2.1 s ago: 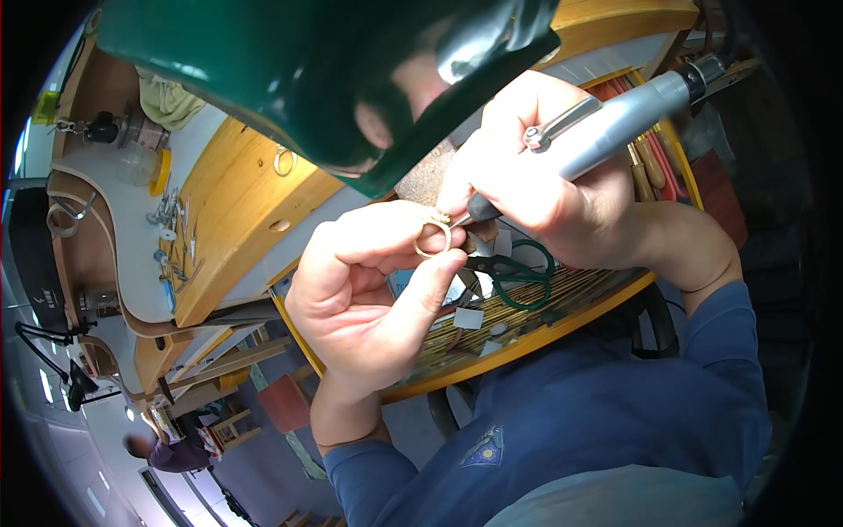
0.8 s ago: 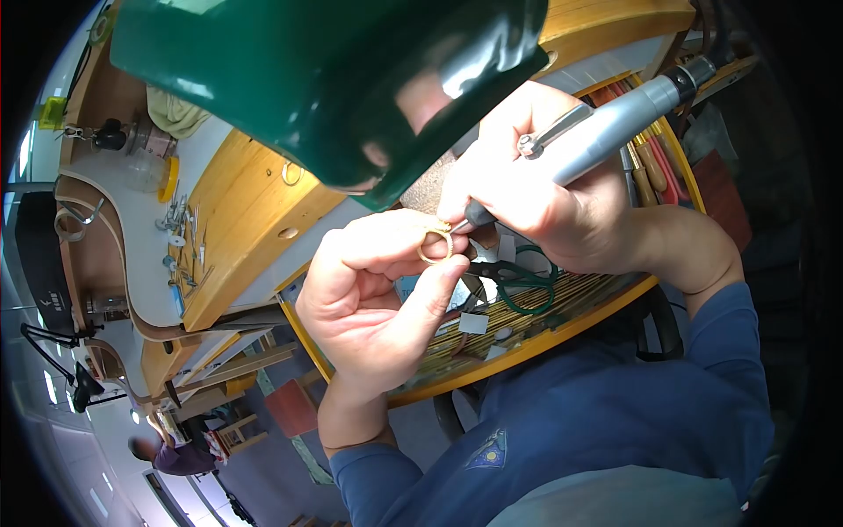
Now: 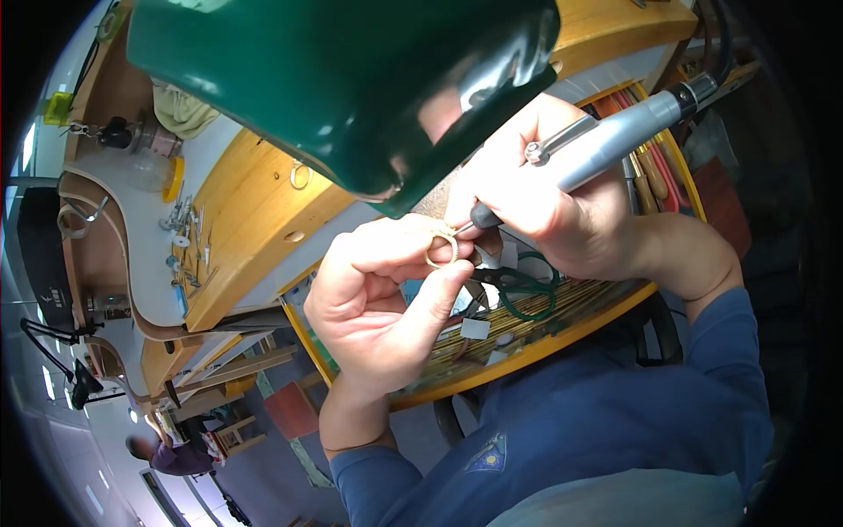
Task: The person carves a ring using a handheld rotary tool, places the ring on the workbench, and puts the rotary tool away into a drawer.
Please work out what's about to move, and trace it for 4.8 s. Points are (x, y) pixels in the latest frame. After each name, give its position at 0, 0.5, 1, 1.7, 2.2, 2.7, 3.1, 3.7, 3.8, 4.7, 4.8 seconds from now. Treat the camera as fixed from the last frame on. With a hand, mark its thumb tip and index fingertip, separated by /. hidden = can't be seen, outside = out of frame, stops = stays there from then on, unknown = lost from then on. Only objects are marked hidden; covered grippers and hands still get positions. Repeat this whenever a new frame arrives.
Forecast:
right hand: (496, 189)/(509, 171) (502, 200)/(508, 174) (498, 183)/(511, 169) (497, 188)/(514, 176) (500, 187)/(516, 175) (504, 203)/(519, 182) (498, 206)/(519, 184) (505, 198)/(521, 182) stops

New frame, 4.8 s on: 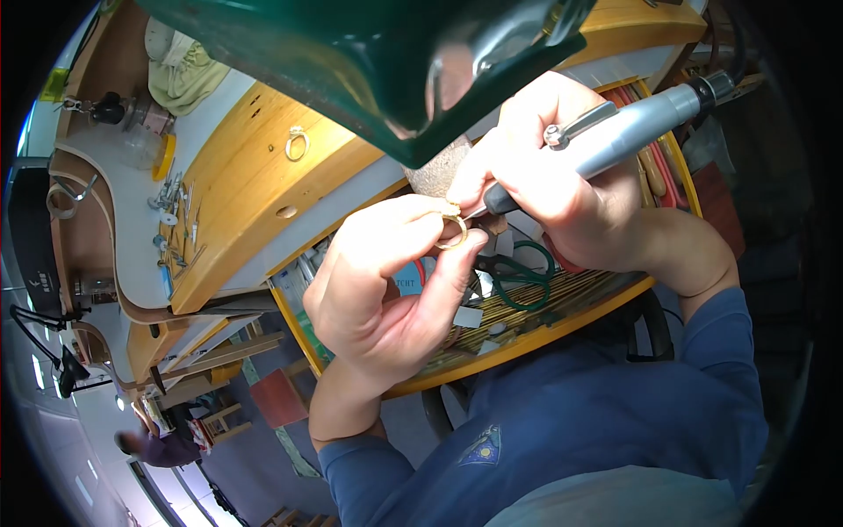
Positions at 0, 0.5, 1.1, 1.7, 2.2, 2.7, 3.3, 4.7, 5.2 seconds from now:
silver rotary tool handpiece: (615, 137) (617, 139) (622, 145) (619, 135) (617, 140) (621, 140) (602, 120) (665, 219) (654, 237)
left hand: (469, 242)/(430, 220) (470, 242)/(429, 221) (468, 242)/(429, 221) (470, 244)/(429, 222) (471, 245)/(432, 220) (470, 243)/(432, 215) (418, 231)/(398, 223) (323, 83)/(306, 84) (336, 67)/(321, 61)
right hand: (516, 171)/(528, 154) (516, 173)/(532, 162) (513, 182)/(533, 168) (514, 179)/(534, 162) (509, 178)/(532, 164) (514, 169)/(535, 159) (521, 147)/(518, 149) (625, 266)/(636, 263) (624, 278)/(636, 275)

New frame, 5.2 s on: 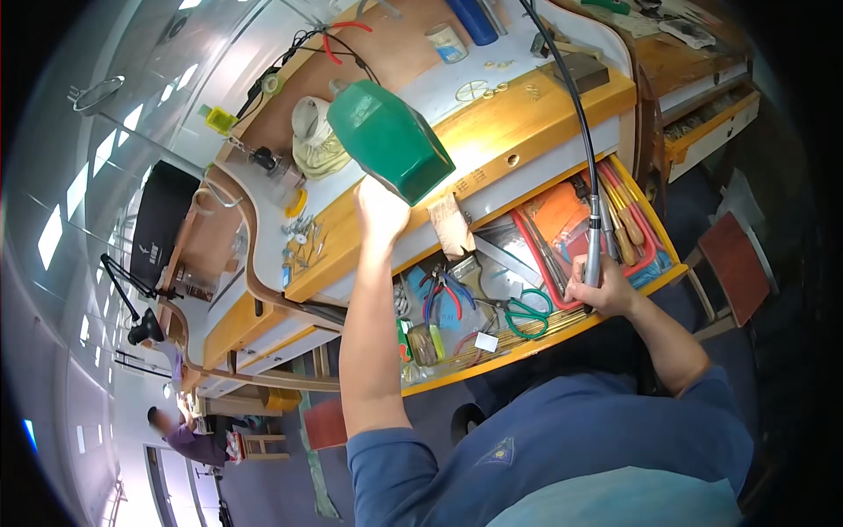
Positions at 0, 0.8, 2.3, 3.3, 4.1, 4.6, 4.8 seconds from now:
left hand: (405, 176)/(399, 172) (337, 204)/(328, 215) (173, 200)/(177, 211) (359, 182)/(350, 189) (363, 182)/(355, 190) stops

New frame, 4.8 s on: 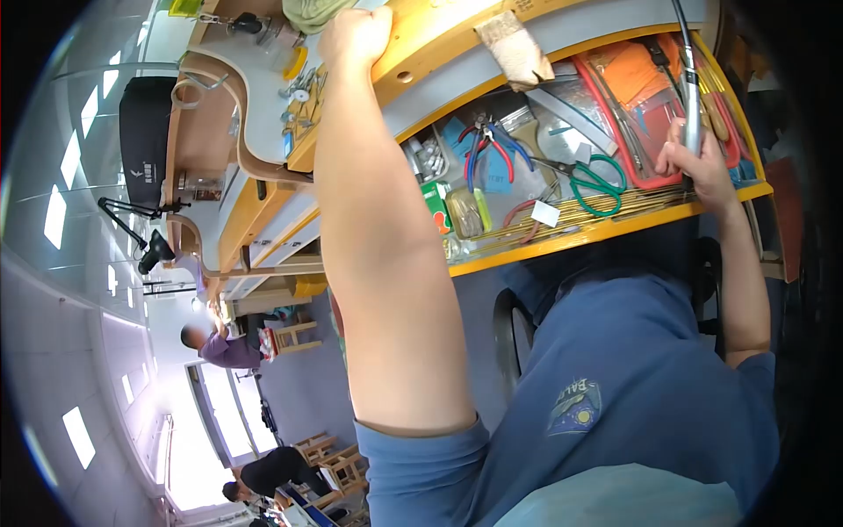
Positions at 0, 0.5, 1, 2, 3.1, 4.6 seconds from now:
silver rotary tool handpiece: (693, 128) (692, 128) (688, 123) (631, 108) (575, 125) (501, 76)
left hand: (381, 13)/(373, 27) outside outside/(384, 4) (603, 166)/(593, 143) (564, 208)/(557, 201) (732, 122)/(725, 129)
right hand: (667, 147)/(674, 149) (669, 146)/(676, 152) (663, 143)/(671, 151) (625, 104)/(610, 120) (573, 140)/(569, 158) (645, 173)/(659, 178)

